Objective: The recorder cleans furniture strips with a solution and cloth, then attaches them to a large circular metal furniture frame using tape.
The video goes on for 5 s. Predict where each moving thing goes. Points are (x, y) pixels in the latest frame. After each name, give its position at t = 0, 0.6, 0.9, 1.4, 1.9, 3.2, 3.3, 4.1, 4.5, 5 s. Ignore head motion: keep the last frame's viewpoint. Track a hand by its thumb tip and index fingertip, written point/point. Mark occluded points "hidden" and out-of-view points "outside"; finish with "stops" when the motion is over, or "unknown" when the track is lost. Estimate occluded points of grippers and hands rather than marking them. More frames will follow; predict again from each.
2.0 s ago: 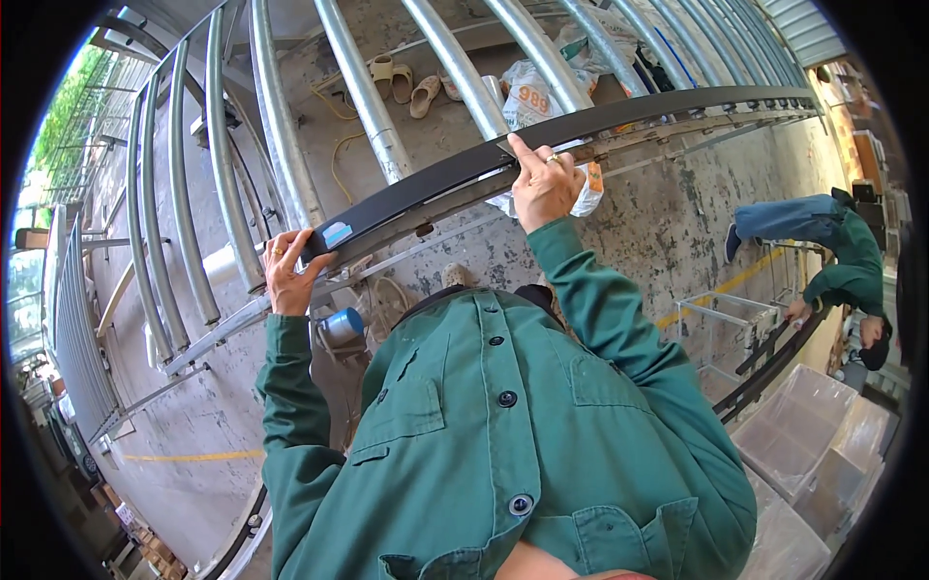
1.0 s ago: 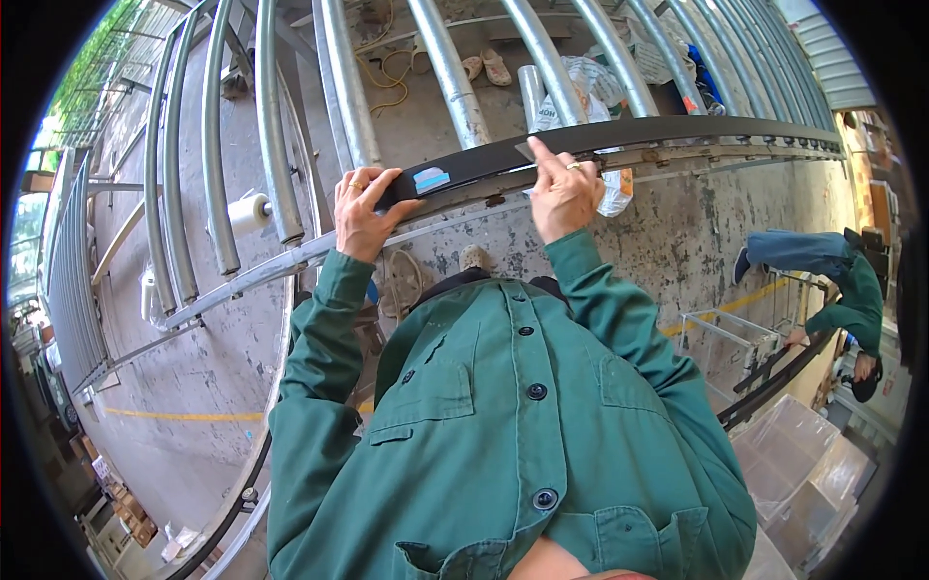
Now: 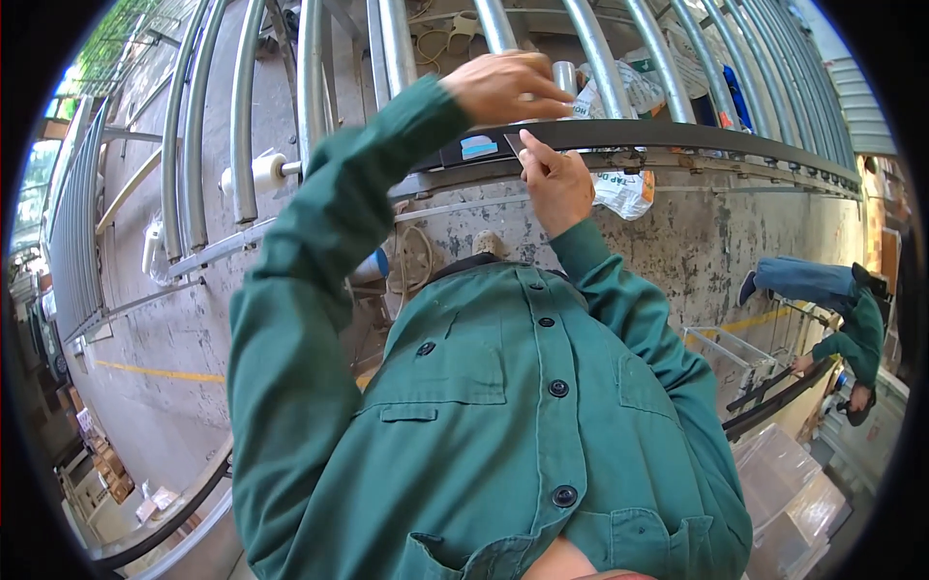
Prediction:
small flat metal scraper blade: (515, 145) (494, 146) (476, 152) (458, 209) (489, 167) (435, 206) (451, 220) (691, 258) (729, 299) (750, 326)
left hand: (558, 115)/(565, 102) (607, 138)/(572, 124) (610, 140)/(571, 122) (600, 138)/(601, 124) (616, 136)/(581, 118) (607, 143)/(596, 128) (600, 147)/(601, 131) (578, 200)/(600, 193) (749, 288)/(755, 282) (646, 169)/(633, 125)
right hand: (525, 157)/(522, 140) (502, 157)/(501, 135) (482, 160)/(480, 139) (457, 213)/(451, 185) (492, 173)/(490, 135) (450, 220)/(434, 185) (466, 234)/(448, 192) (695, 238)/(682, 226) (724, 284)/(718, 275) (742, 318)/(744, 319)

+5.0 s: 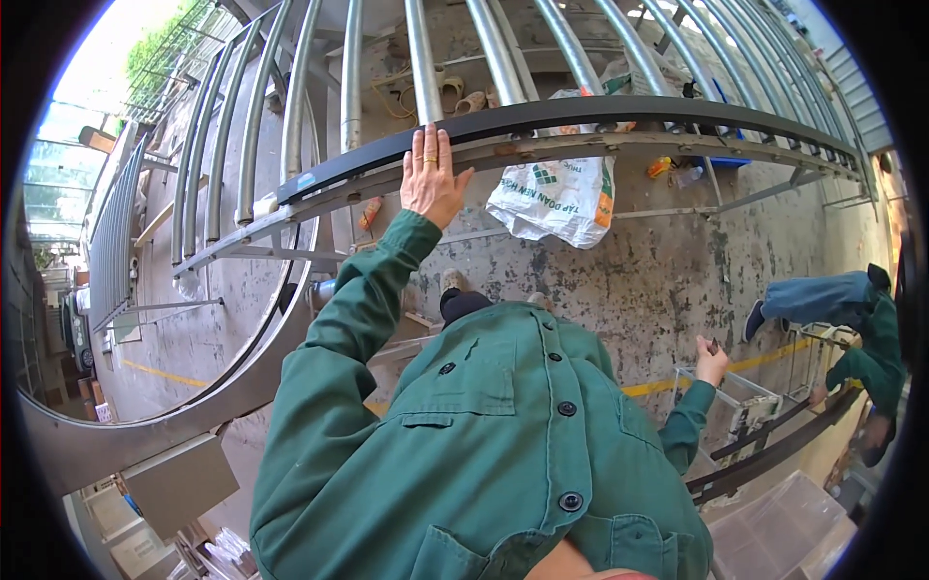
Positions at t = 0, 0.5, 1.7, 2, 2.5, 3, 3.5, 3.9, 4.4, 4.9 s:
small flat metal scraper blade: (713, 348) (699, 333) (594, 121) (584, 118) (554, 119) (568, 113) (497, 127) (487, 127) (398, 158) (445, 195)
left hand: (471, 172)/(441, 133) (564, 154)/(544, 114) (347, 149)/(342, 154) (350, 150)/(344, 153) (352, 149)/(346, 153) (356, 150)/(348, 152) (357, 148)/(349, 151) (309, 156)/(310, 157) (301, 165)/(309, 162) (358, 188)/(353, 156)
right hand: (699, 338)/(705, 340) (703, 315)/(701, 318) (598, 124)/(603, 114) (590, 121)/(595, 110) (563, 123)/(567, 109) (569, 117)/(572, 105) (504, 134)/(504, 117) (489, 129)/(495, 115) (408, 165)/(404, 145) (438, 186)/(440, 187)

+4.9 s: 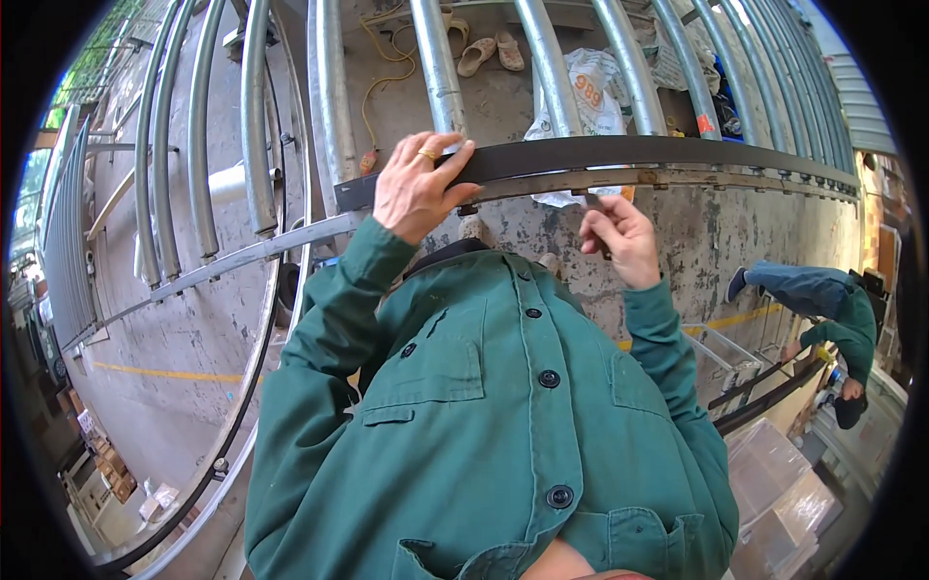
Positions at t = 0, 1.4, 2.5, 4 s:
small flat metal scraper blade: (598, 225) (740, 341) (814, 163) (813, 165)
left hand: (474, 192)/(471, 147) (750, 150)/(769, 150) (740, 128)/(725, 117) (742, 132)/(721, 131)
right hand: (592, 213)/(587, 211) (742, 333)/(740, 326) (816, 168)/(816, 162) (815, 167)/(814, 162)

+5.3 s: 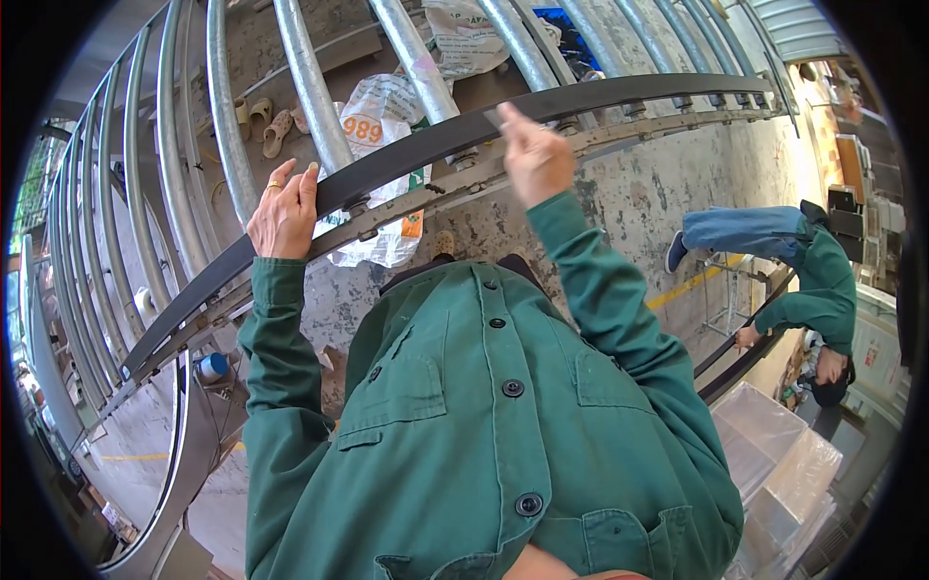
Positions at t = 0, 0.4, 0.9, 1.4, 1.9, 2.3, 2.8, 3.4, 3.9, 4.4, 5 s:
small flat metal scraper blade: (495, 119) (493, 116) (518, 108) (424, 148) (451, 131) (486, 113) (431, 141) (377, 167) (376, 166) (362, 175) (312, 204)
left hand: (310, 173)/(305, 179) (313, 173)/(307, 179) (316, 172)/(309, 179) (317, 171)/(310, 179) (317, 170)/(310, 177) (212, 215)/(207, 203) (187, 250)/(179, 233) (192, 250)/(185, 235) (195, 247)/(187, 234) stops
right hand: (507, 127)/(507, 109) (505, 121)/(507, 102) (530, 116)/(527, 99) (439, 157)/(434, 134) (464, 136)/(458, 117) (494, 119)/(493, 99) (444, 145)/(443, 126) (388, 176)/(386, 155) (384, 172)/(388, 155) (370, 183)/(371, 161) (317, 214)/(320, 195)

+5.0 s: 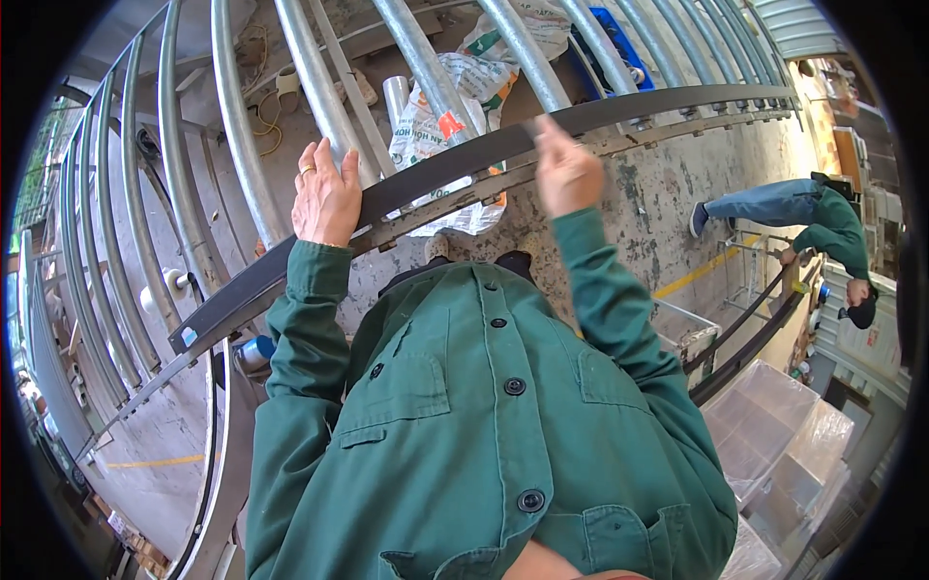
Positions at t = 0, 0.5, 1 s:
small flat metal scraper blade: (533, 129) (491, 142) hidden
right hand: (541, 138)/(541, 122) (507, 158)/(500, 132) (437, 229)/(411, 209)

